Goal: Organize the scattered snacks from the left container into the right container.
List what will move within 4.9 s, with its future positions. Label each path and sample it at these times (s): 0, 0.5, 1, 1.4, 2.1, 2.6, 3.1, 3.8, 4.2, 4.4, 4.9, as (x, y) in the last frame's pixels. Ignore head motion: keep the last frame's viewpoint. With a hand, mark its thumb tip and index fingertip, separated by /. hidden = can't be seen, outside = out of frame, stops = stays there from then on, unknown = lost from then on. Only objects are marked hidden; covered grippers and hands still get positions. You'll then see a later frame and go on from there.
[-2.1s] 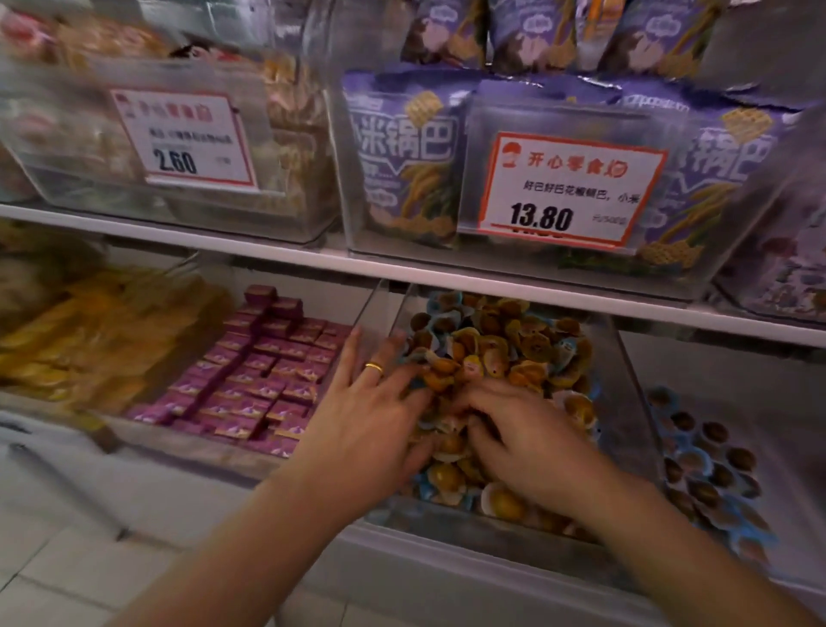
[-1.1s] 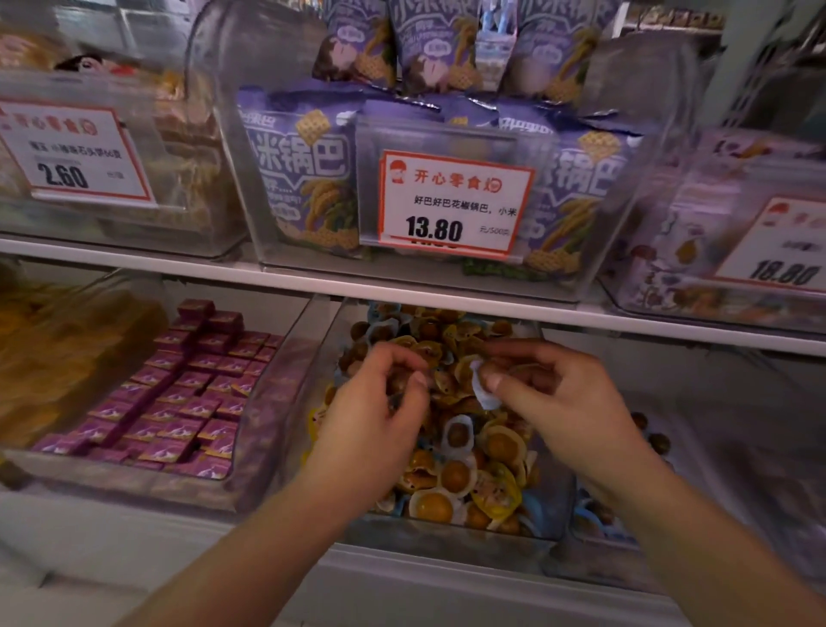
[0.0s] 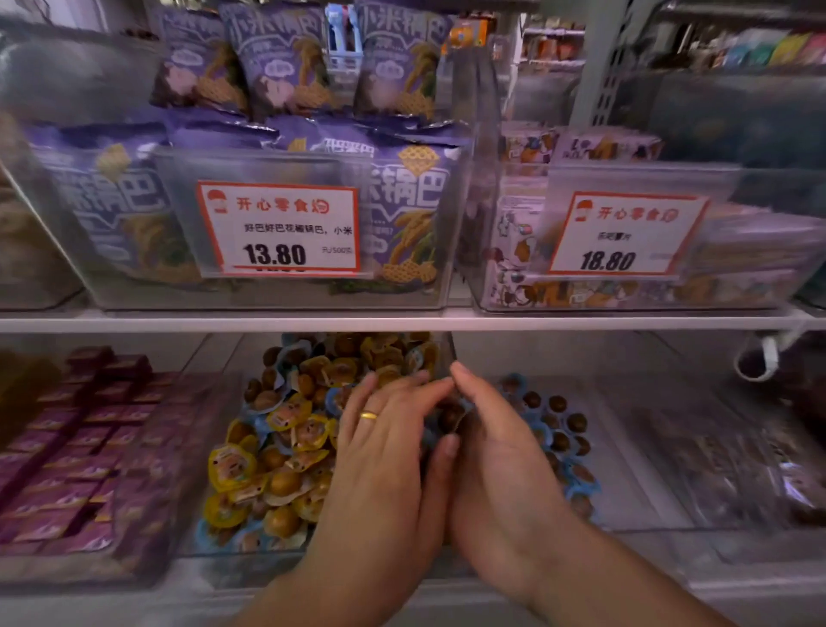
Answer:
blue chocolate snack cup: (449, 416) (562, 396) hidden hidden hidden hidden hidden hidden hidden hidden hidden
blue chocolate snack cup: hidden hidden hidden (268, 405) (293, 410) (286, 425) (276, 426) (449, 448) hidden hidden hidden
blue chocolate snack cup: hidden hidden hidden hidden (342, 379) (318, 392) (310, 430) (418, 367) (604, 426) hidden hidden
left hand: (448, 434)/(455, 381) (423, 424)/(433, 403) (347, 445)/(344, 399) (308, 476)/(323, 433) (271, 443)/(283, 422) (271, 439)/(260, 417) (263, 447)/(262, 415) (424, 430)/(412, 373) (438, 460)/(445, 419) (436, 476)/(443, 435) (319, 441)/(309, 446)
right hand: (446, 364)/(379, 382) (546, 362)/(543, 364) (434, 392)/(422, 364) (270, 380)/(275, 332) (322, 381)/(314, 362) (289, 407)/(294, 390) (273, 467)/(269, 420) (398, 388)/(378, 378) (585, 429)/(572, 410) (598, 388)/(587, 384) (421, 446)/(405, 428)

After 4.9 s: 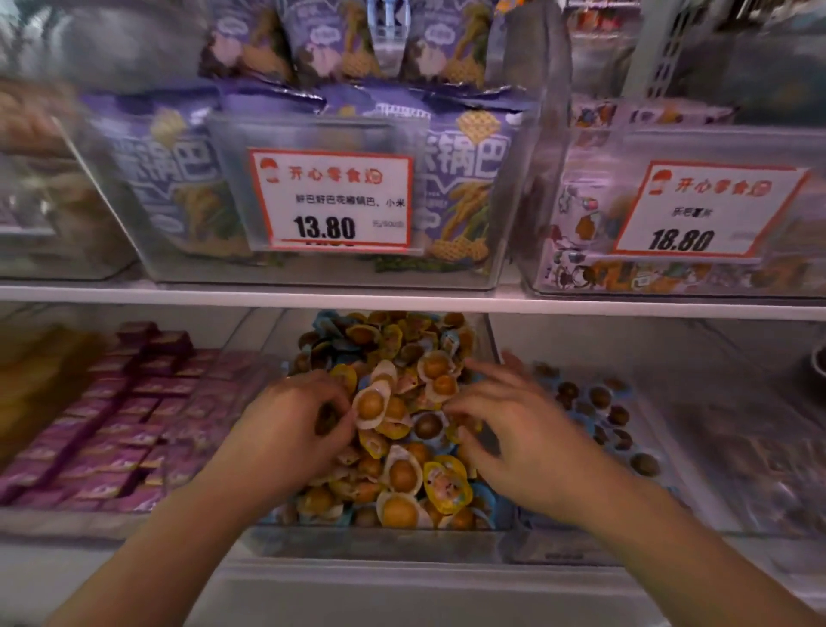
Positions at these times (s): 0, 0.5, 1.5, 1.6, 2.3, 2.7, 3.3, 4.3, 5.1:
blue chocolate snack cup: hidden hidden (360, 420) (352, 416) (336, 379) (375, 390) (445, 410) hidden hidden
left hand: (355, 421)/(346, 425) (373, 424)/(374, 382) (370, 427)/(349, 397) (358, 419)/(345, 407) (344, 382)/(336, 366) (383, 432)/(380, 412) (413, 398)/(419, 391) (398, 401)/(391, 382) (194, 415)/(224, 399)
right hand: (458, 430)/(441, 412) (426, 429)/(402, 384) (380, 413)/(374, 390) (376, 413)/(374, 393) (381, 388)/(358, 378) (410, 377)/(380, 376) (427, 363)/(408, 359) (636, 363)/(619, 359) (331, 437)/(329, 420)

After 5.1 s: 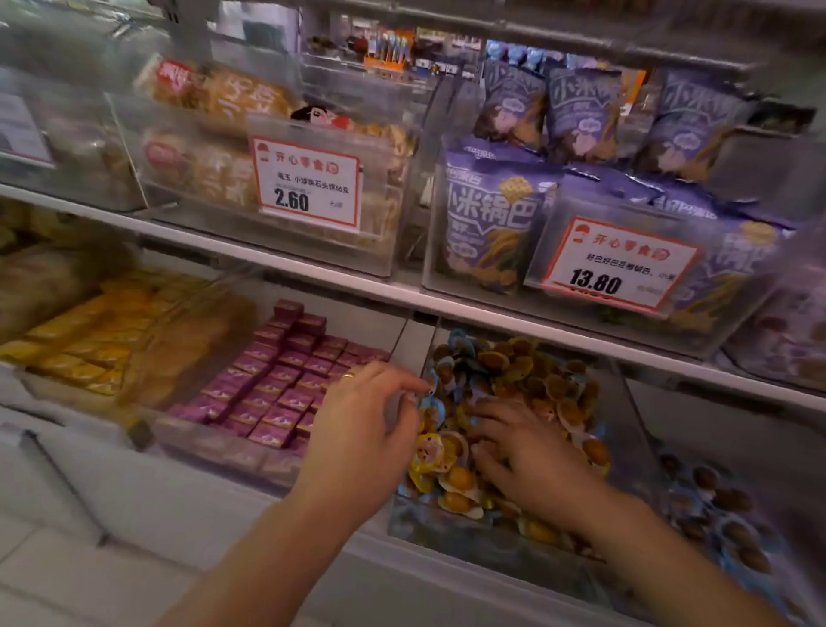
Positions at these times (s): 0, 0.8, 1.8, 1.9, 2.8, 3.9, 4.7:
blue chocolate snack cup: hidden (458, 378) (601, 436) (603, 459) hidden hidden hidden
bunch of blue snack cups: hidden hidden hidden hidden hidden (443, 408) (461, 421)
left hand: (412, 398)/(428, 390) (405, 383)/(425, 374) (562, 386)/(567, 365) (599, 424)/(616, 392) (525, 412)/(551, 402) (394, 390)/(412, 373) (468, 401)/(478, 411)
right hand: (473, 446)/(463, 430) (445, 389)/(448, 377) (594, 403)/(563, 402) (610, 395)/(567, 398) (691, 430)/(678, 419) (430, 413)/(431, 383) (485, 349)/(477, 338)

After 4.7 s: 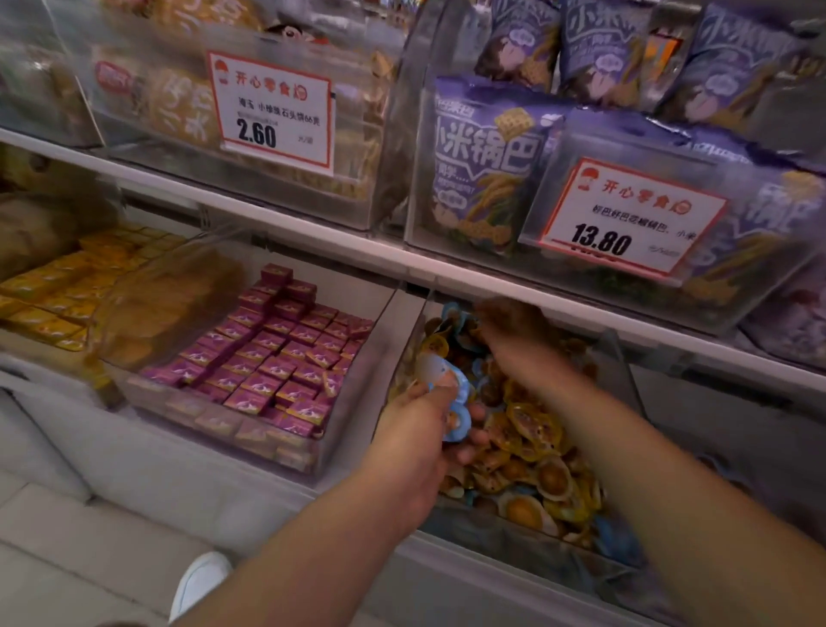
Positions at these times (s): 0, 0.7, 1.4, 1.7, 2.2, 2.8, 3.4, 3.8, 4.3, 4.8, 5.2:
bunch of blue snack cups: (447, 396) (449, 404) (603, 425) (682, 437) hidden hidden hidden hidden hidden hidden hidden
blue chocolate snack cup: hidden hidden hidden hidden (506, 417) (508, 410) (533, 393) (529, 421) (604, 388) (684, 438) hidden
left hand: (455, 375)/(465, 387) (450, 377)/(466, 382) (624, 434)/(603, 358) (621, 421)/(626, 382) (494, 382)/(481, 365) (477, 429)/(492, 375) (474, 383)/(484, 359) (508, 397)/(538, 361) (619, 448)/(584, 337) (590, 464)/(586, 418) (552, 445)/(533, 416)
right hand: (479, 323)/(472, 311) (469, 362)/(464, 346) (602, 383)/(557, 374) (671, 402)/(660, 388) (695, 394)/(679, 385) (484, 420)/(475, 371) (507, 399)/(512, 394) (536, 396)/(535, 404) (577, 383)/(563, 373) (720, 421)/(694, 415) (620, 394)/(596, 366)

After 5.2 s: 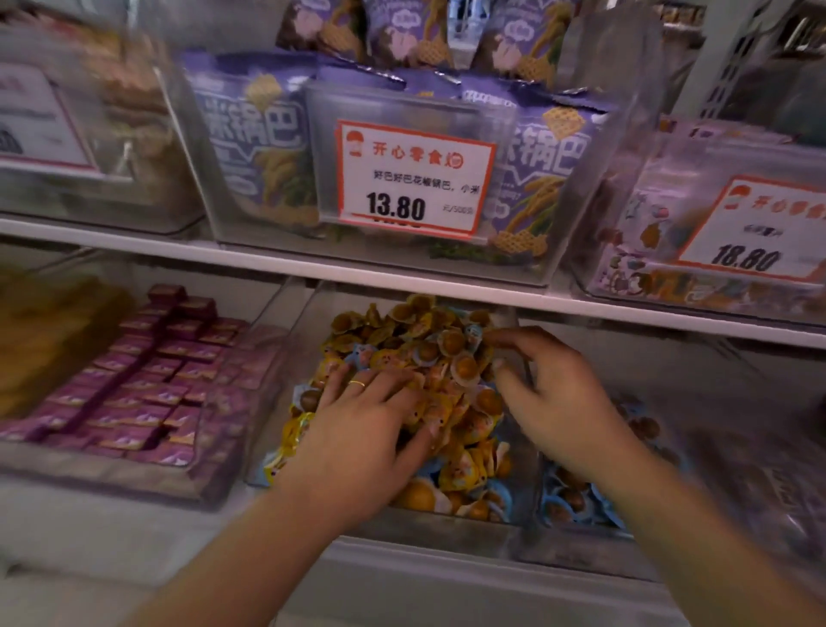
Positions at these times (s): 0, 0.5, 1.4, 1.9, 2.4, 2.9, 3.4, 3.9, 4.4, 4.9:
blue chocolate snack cup: hidden hidden (294, 352) (297, 353) (405, 370) (637, 454) hidden hidden hidden hidden
left hand: (435, 422)/(428, 396) (368, 394)/(375, 375) (298, 353)/(294, 339) (299, 357)/(297, 341) (408, 383)/(402, 333) (466, 422)/(474, 386) (462, 457)/(451, 437) (358, 421)/(376, 405) (407, 471)/(396, 449) (415, 471)/(408, 446)
right hand: (494, 359)/(474, 335) (455, 357)/(451, 329) (344, 375)/(334, 360) (352, 362)/(351, 345) (431, 350)/(387, 362) (626, 423)/(612, 415) (566, 372)/(543, 367) (408, 428)/(398, 414) (444, 413)/(424, 381) (411, 462)/(391, 394)

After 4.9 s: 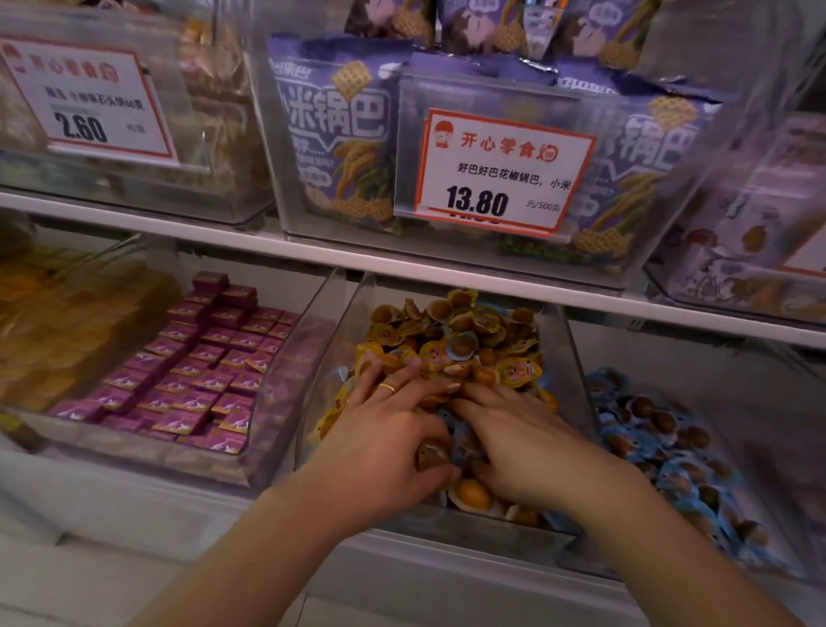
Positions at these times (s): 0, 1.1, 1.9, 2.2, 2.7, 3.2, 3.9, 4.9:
blue chocolate snack cup: (450, 421) (504, 404) (636, 376) (633, 387) hidden hidden hidden hidden
blue chocolate snack cup: hidden hidden hidden (433, 491) (437, 479) (400, 394) (434, 404) (399, 377)
left hand: (464, 471)/(454, 444) (484, 495)/(460, 464) (496, 430)/(511, 423) (446, 465)/(462, 467) (448, 479)/(436, 464) (377, 375)/(407, 374) (412, 389)/(427, 381) (392, 383)/(413, 359)
right hand: (456, 461)/(435, 391) (481, 412)/(477, 379) (591, 374)/(586, 368) (640, 381)/(617, 402) (481, 455)/(454, 439) (476, 462)/(453, 434) (473, 373)/(454, 374) (423, 494)/(402, 485)

